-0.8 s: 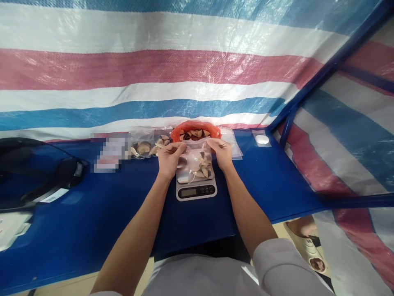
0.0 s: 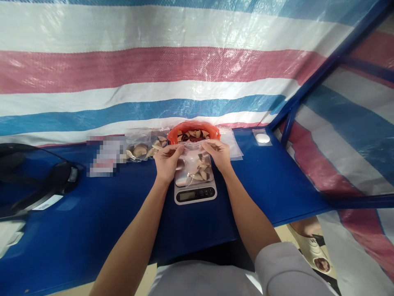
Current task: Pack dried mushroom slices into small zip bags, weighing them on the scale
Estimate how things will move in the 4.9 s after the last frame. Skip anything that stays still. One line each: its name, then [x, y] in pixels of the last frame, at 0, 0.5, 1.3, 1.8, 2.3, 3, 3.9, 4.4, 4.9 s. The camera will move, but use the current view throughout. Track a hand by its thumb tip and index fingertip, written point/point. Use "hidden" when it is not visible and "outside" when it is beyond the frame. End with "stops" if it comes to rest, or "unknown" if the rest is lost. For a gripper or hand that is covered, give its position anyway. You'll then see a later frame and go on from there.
left hand: [184, 146]/[184, 148] [186, 147]/[185, 148] [190, 150]/[187, 150] [192, 150]/[190, 152] [191, 151]/[190, 153] [193, 152]/[192, 153] [193, 152]/[192, 152] [191, 151]/[189, 156] [188, 149]/[187, 154]
right hand: [202, 143]/[201, 144] [202, 144]/[202, 145] [201, 146]/[199, 148] [201, 147]/[200, 149] [200, 148]/[198, 150] [200, 149]/[198, 150] [197, 150]/[197, 149] [197, 150]/[197, 150] [202, 146]/[200, 150]

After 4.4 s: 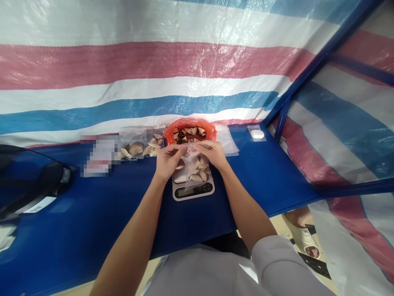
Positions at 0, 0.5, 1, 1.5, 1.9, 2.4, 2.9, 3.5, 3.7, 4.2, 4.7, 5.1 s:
clear zip bag full of mushroom slices: [194, 167] [193, 164] [192, 164] [186, 158] [166, 150] [142, 139] [143, 139] [146, 141] [146, 140] [151, 143] stops
left hand: [188, 147]/[186, 153] [185, 146]/[184, 151] [186, 146]/[185, 148] [176, 138]/[178, 147] [145, 131]/[151, 136] [132, 137]/[138, 136] [135, 142]/[140, 141] [137, 142]/[142, 141] [137, 142]/[141, 140] [154, 147]/[157, 142] [165, 170]/[167, 163] [166, 171]/[166, 159]
right hand: [193, 146]/[193, 147] [199, 142]/[197, 146] [197, 143]/[197, 147] [192, 146]/[190, 142] [171, 144]/[171, 140] [149, 131]/[147, 130] [159, 130]/[156, 122] [146, 145]/[144, 137] [145, 145]/[144, 138] [186, 145]/[181, 141] [217, 159]/[213, 149] [216, 159]/[211, 150]

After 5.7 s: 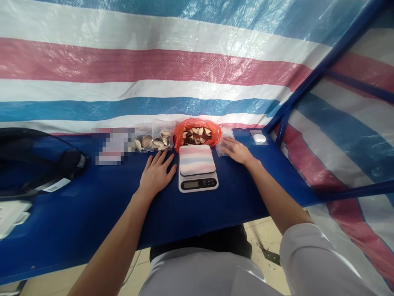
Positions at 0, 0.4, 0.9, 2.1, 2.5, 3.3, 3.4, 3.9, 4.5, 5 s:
clear zip bag: [226, 141] [226, 141] [226, 145] [199, 153] [194, 150] [182, 152] [182, 152] [182, 153] [184, 153] [187, 148]
left hand: [174, 165]/[174, 155] [174, 165]/[173, 154] [174, 164]/[173, 155] [193, 148]/[189, 147] [183, 139]/[183, 139] [182, 131]/[179, 137] [184, 132]/[178, 144] [188, 134]/[185, 142] [190, 134]/[186, 142] [190, 134]/[185, 129]
right hand: [222, 148]/[220, 141] [223, 148]/[221, 145] [230, 144]/[227, 144] [213, 138]/[207, 140] [210, 132]/[202, 133] [193, 136]/[191, 139] [193, 136]/[191, 139] [187, 137]/[187, 141] [192, 139]/[193, 144] [198, 136]/[199, 140]

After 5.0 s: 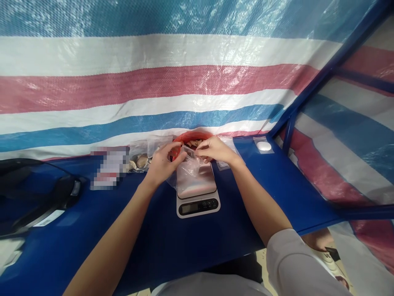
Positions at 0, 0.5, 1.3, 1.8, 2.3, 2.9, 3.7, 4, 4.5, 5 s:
clear zip bag: [184, 169] [189, 167] [187, 170] [184, 169] [169, 164] [171, 164] [173, 165] [172, 164] [181, 165] [178, 165]
pinch of dried mushroom slices: hidden hidden hidden hidden hidden hidden hidden [200, 150] [189, 147] hidden
left hand: [186, 154]/[182, 146] [203, 169]/[184, 140] [199, 165]/[189, 145] [196, 163]/[188, 145] [181, 153]/[173, 142] [183, 154]/[177, 144] [185, 156]/[180, 144] [184, 155]/[179, 144] [194, 158]/[193, 148] [192, 158]/[190, 147]
right hand: [195, 154]/[197, 158] [194, 154]/[197, 158] [189, 158]/[192, 163] [184, 156]/[184, 158] [193, 153]/[190, 153] [196, 153]/[194, 151] [199, 153]/[197, 150] [201, 149]/[195, 149] [192, 147]/[187, 148] [184, 154]/[179, 155]

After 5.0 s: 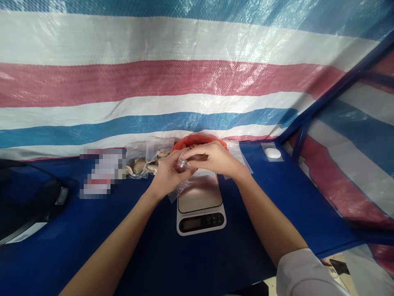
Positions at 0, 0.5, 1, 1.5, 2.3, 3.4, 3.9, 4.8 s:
clear zip bag: [180, 174] [169, 171] [166, 170] [166, 169] [170, 171] [177, 172] [173, 174] [166, 170]
pinch of dried mushroom slices: hidden hidden hidden hidden [197, 156] [188, 154] [179, 162] hidden
left hand: [197, 167]/[195, 153] [184, 159]/[179, 148] [181, 157]/[176, 146] [182, 158]/[177, 146] [186, 159]/[181, 148] [192, 167]/[191, 152] [190, 167]/[191, 153] [181, 159]/[178, 147]
right hand: [189, 162]/[182, 162] [190, 163]/[190, 160] [193, 158]/[189, 157] [197, 158]/[193, 155] [199, 155]/[196, 153] [190, 154]/[188, 153] [185, 161]/[178, 159] [186, 153]/[191, 152]

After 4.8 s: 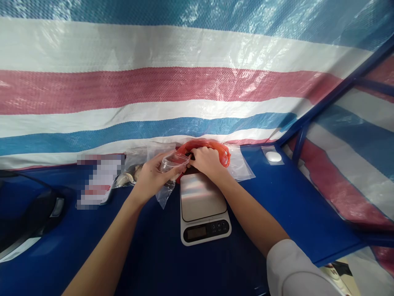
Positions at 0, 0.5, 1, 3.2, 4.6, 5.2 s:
clear zip bag: [169, 177] [171, 177] [172, 177] [177, 181] [177, 177] [177, 177]
left hand: [185, 166]/[181, 153] [187, 167]/[183, 154] [188, 167]/[183, 154] [195, 173]/[192, 158] [191, 170]/[184, 153] [192, 170]/[186, 154]
right hand: [188, 158]/[193, 157] [190, 157]/[193, 158] [190, 157]/[190, 159] [190, 165]/[182, 167] [200, 164]/[197, 165] [199, 160]/[195, 158]

